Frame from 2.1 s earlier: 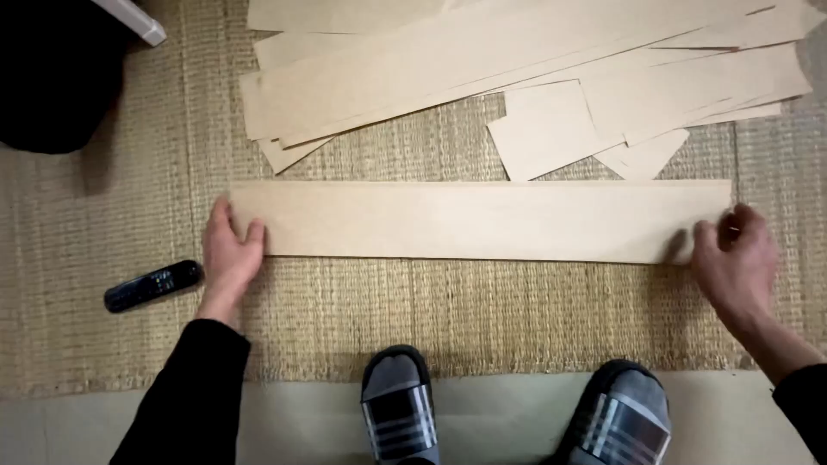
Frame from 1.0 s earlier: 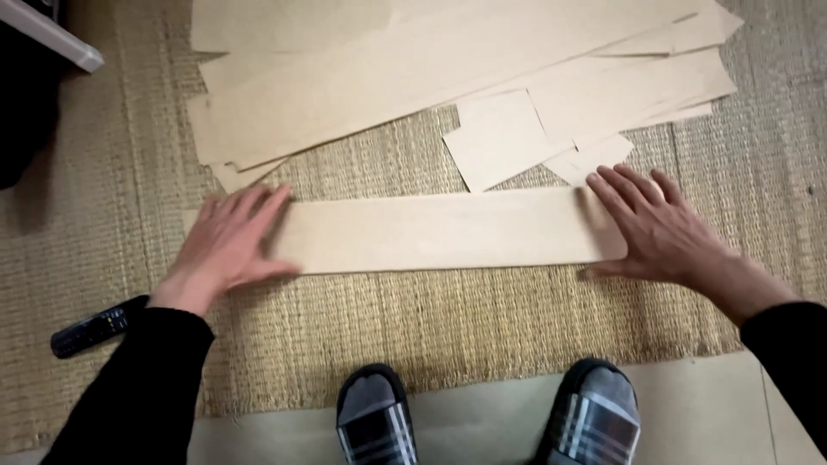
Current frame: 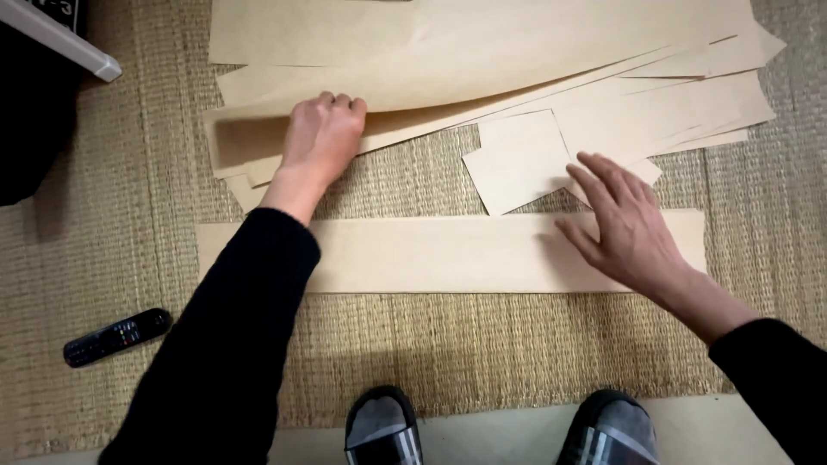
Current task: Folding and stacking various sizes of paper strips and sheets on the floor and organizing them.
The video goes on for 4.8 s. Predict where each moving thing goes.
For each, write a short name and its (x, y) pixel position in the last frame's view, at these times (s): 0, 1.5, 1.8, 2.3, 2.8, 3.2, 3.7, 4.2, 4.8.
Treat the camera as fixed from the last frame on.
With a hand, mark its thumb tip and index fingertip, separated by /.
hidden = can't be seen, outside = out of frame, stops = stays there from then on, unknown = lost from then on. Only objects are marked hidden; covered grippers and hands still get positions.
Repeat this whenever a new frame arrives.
long tan paper strip: (459, 62) (395, 211) (455, 148) (467, 235) (447, 241) (453, 232) (462, 251) stops
long tan paper strip: hidden (468, 78) (468, 78) (468, 78) (468, 78) (468, 78) (468, 78) (483, 85) (452, 168)
left hand: (344, 118)/(347, 116) (284, 175)/(301, 157) (266, 180)/(287, 166) (295, 260)/(314, 233) (243, 262)/(219, 230) (231, 250)/(190, 218) (266, 191)/(256, 168) (362, 137)/(360, 140) (345, 175)/(347, 166)
right hand: (559, 225)/(575, 164) (525, 160)/(522, 150) (629, 121)/(622, 115) (616, 267)/(608, 231) (666, 242)/(688, 216) (674, 234)/(698, 216) (676, 224)/(705, 198) (588, 213)/(587, 182) (564, 137)/(566, 123)

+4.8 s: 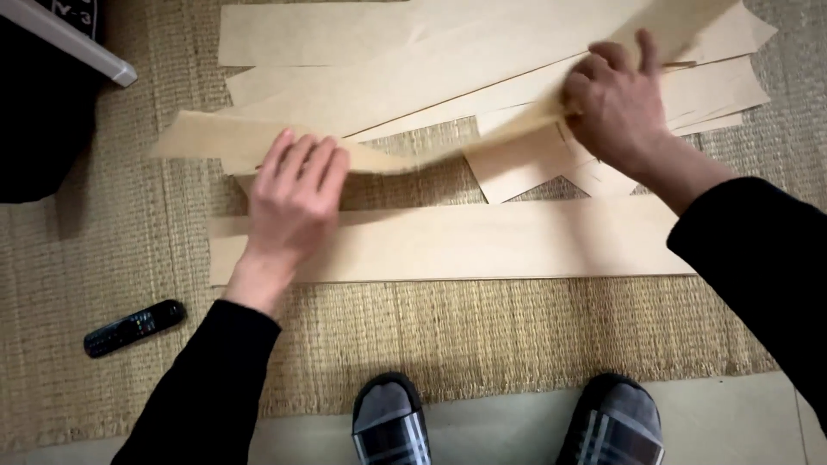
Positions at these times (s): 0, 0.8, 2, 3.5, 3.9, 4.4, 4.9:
long tan paper strip: (446, 142) (452, 243) (439, 236) (458, 267) (458, 267) hidden hidden
long tan paper strip: (476, 54) (476, 54) (476, 54) (442, 170) (467, 209) (455, 248) (440, 248)
left hand: (340, 155)/(341, 145) (309, 278)/(318, 257) (211, 254)/(172, 233) (333, 187)/(337, 177) (281, 236)/(288, 217) (329, 286)/(331, 260) (217, 260)/(177, 244)
right hand: (572, 111)/(573, 96) (613, 252)/(621, 217) (674, 242)/(696, 219) (594, 125)/(596, 103) (645, 181)/(626, 159) (617, 278)/(615, 241) (700, 251)/(723, 228)

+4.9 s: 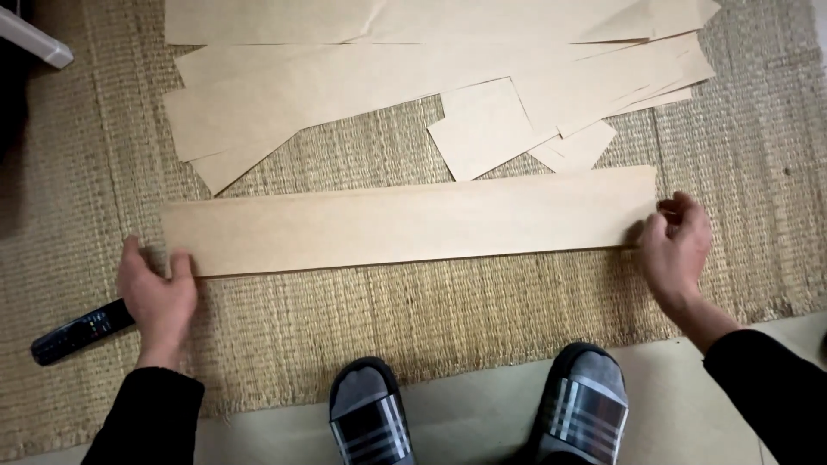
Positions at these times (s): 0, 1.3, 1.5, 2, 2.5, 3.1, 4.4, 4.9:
long tan paper strip: (413, 223) (344, 278) (344, 278) (344, 278) (344, 278) (344, 278) hidden hidden
long creased tan paper strip: (401, 18) (401, 18) (401, 18) (308, 60) (346, 94) (387, 137) (380, 215) (395, 202)
left hand: (179, 256)/(133, 241) (316, 114)/(305, 76) (306, 108)/(293, 53) (324, 105)/(302, 45) (327, 122)/(337, 91) (363, 148)/(379, 119) (196, 272)/(216, 226) (180, 246)/(123, 218)
right hand: (656, 219)/(675, 196) (468, 174)/(474, 128) (429, 172)/(437, 134) (434, 184)/(435, 133) (424, 185)/(430, 135) (451, 169)/(441, 95) (530, 237)/(528, 202) (623, 190)/(630, 178)

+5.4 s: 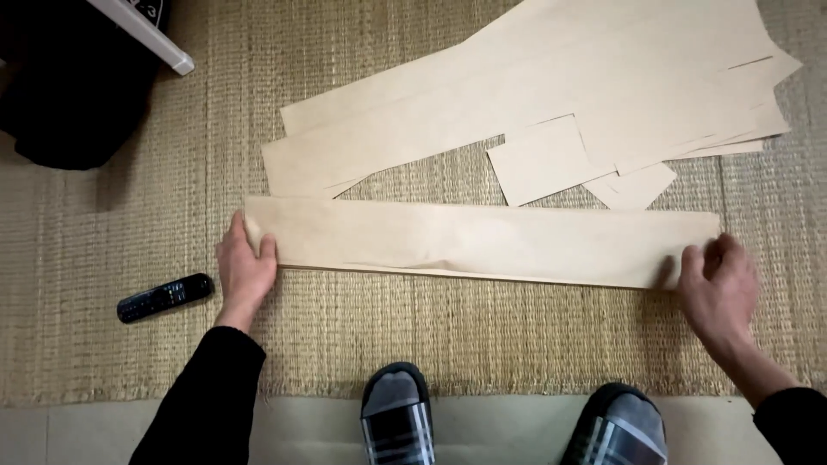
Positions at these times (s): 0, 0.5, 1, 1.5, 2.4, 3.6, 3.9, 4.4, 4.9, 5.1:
long creased tan paper strip: (476, 242) (437, 246) (437, 246) (437, 246) (437, 246) hidden hidden hidden hidden hidden
long tan paper strip: (517, 98) (517, 98) (517, 98) (388, 89) (449, 92) (457, 201) (448, 197) (450, 202) (472, 199) (472, 199)
left hand: (267, 243)/(238, 215) (336, 206)/(317, 168) (321, 184)/(317, 139) (298, 147)/(304, 135) (412, 159)/(450, 117) (284, 245)/(299, 205) (289, 228)/(266, 196) (243, 224)/(211, 203) (271, 188)/(255, 159) (372, 158)/(364, 121)
right hand: (692, 250)/(713, 245) (617, 157)/(654, 125) (463, 137)/(482, 106) (490, 143)/(511, 101) (504, 128)/(517, 58) (607, 247)/(600, 206) (641, 225)/(661, 192) (680, 220)/(711, 195) (680, 196)/(716, 181) (672, 176)/(702, 153)

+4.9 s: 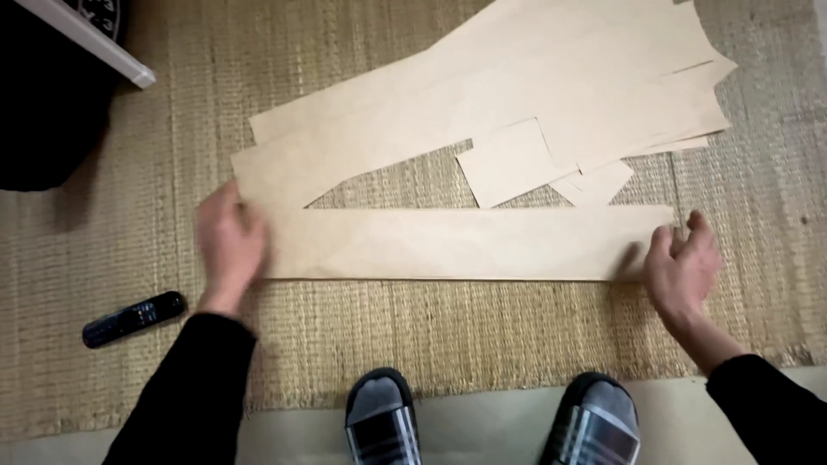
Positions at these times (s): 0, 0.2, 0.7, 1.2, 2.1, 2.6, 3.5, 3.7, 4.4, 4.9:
long tan paper strip: (476, 103) (476, 103) (476, 103) (521, 92) (511, 99) (471, 127) (437, 289) (447, 287) (437, 291) (447, 291)
left hand: (255, 213)/(237, 183) (361, 179)/(352, 139) (371, 165)/(382, 129) (358, 154)/(360, 152) (370, 134)/(371, 122) (385, 174)/(383, 169) (298, 304)/(313, 288) (316, 320)/(318, 291) (242, 300)/(206, 274) (309, 233)/(305, 204)
right hand: (664, 230)/(697, 215) (658, 214)/(687, 190) (629, 225)/(649, 195) (621, 216)/(635, 189) (623, 219)/(628, 190) (523, 166)/(524, 87) (636, 314)/(603, 268) (618, 325)/(608, 274) (661, 298)/(673, 277) (643, 265)/(673, 238)

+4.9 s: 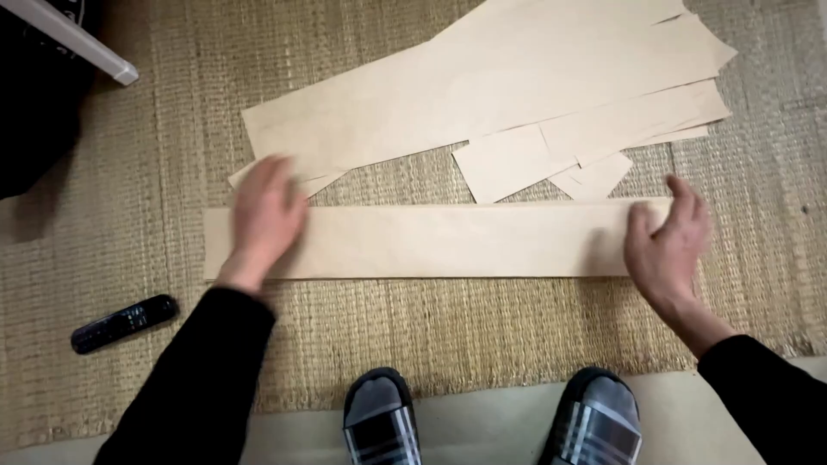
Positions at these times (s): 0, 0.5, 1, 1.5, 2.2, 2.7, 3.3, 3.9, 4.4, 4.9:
long tan paper strip: (485, 99) (475, 101) (452, 146) (443, 170) (437, 246) (448, 255) (448, 241) stops
long tan paper strip: hidden hidden (459, 60) (459, 60) (459, 60) (459, 60) (459, 60) (459, 60) (470, 45) (464, 89)
left hand: (298, 190)/(292, 160) (342, 153)/(352, 127) (365, 150)/(359, 136) (255, 198)/(269, 178) (298, 288)/(286, 247) (221, 268)/(191, 246) (239, 202)/(223, 177) (345, 127)/(330, 70) (331, 93)/(341, 60) (368, 92)/(370, 89)
right hand: (639, 205)/(668, 177) (600, 215)/(611, 180) (507, 180)/(530, 91) (647, 152)/(634, 143) (605, 280)/(600, 243) (657, 240)/(683, 229) (654, 231)/(690, 208) (544, 274)/(539, 240) (535, 250)/(526, 225) (501, 143)/(546, 56)

